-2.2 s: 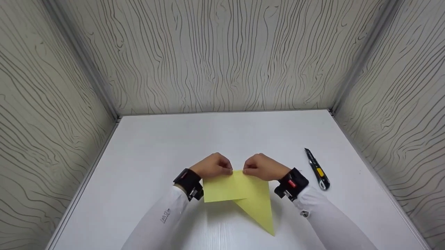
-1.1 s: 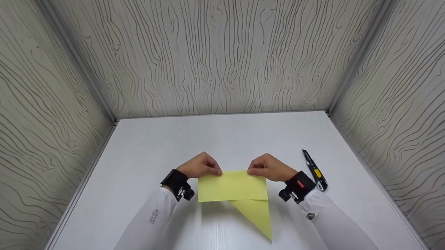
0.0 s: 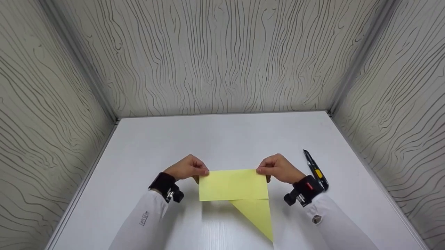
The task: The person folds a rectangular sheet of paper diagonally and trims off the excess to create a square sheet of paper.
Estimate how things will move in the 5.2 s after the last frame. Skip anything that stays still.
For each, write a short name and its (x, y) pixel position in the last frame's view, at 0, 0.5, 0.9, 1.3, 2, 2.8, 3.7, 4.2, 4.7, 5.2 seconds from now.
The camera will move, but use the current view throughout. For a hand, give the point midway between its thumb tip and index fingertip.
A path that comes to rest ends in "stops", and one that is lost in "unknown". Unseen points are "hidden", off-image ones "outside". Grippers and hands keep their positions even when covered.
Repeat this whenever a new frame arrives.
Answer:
yellow sheet of paper: (240, 191) (238, 190) (240, 181) (247, 175) (243, 176) (241, 175) (241, 175) (241, 175) (241, 175) (237, 173)
black and yellow utility knife: (316, 172) (316, 172) (316, 172) (316, 172) (316, 172) (316, 172) (314, 168) (299, 168) (286, 171) (274, 184)
left hand: (214, 181) (210, 178) (213, 166) (233, 171) (252, 216) (252, 215) (249, 210) (249, 211) (246, 207) (244, 205)
right hand: (262, 178) (263, 177) (266, 175) (269, 169) (271, 180) (290, 167) (318, 178) (304, 178) (289, 181) (277, 193)

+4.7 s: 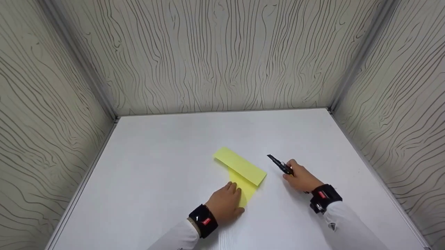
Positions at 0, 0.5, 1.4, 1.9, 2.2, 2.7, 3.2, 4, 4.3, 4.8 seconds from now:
yellow sheet of paper: (241, 172) (238, 171) (239, 171) (237, 172) (237, 171) (233, 165) (234, 170) (231, 171) stops
black and yellow utility knife: (286, 169) (275, 182) (274, 182) (276, 181) (276, 182) (275, 182) (275, 182) (268, 187) stops
left hand: (247, 204) (245, 202) (244, 203) (238, 206) (238, 204) (255, 190) (246, 193) (241, 193) stops
right hand: (290, 178) (277, 191) (278, 193) (280, 191) (280, 191) (280, 192) (279, 192) (274, 197) stops

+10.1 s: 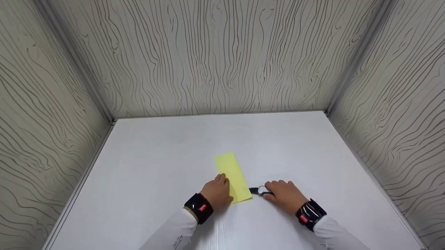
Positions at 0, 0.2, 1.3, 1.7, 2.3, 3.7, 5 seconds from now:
black and yellow utility knife: (265, 190) (265, 190) (264, 186) (264, 184) (261, 184) (261, 184) (263, 181)

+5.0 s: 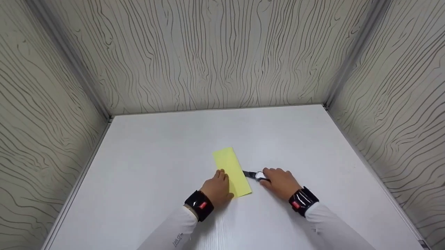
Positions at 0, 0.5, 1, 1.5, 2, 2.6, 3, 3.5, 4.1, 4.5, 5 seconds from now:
black and yellow utility knife: (262, 176) (258, 175) (256, 172) (263, 175) (269, 179) (269, 183) (266, 195) (263, 187) (260, 176) stops
right hand: (268, 187) (263, 185) (262, 183) (268, 185) (274, 189) (274, 193) (270, 202) (269, 196) (266, 187) stops

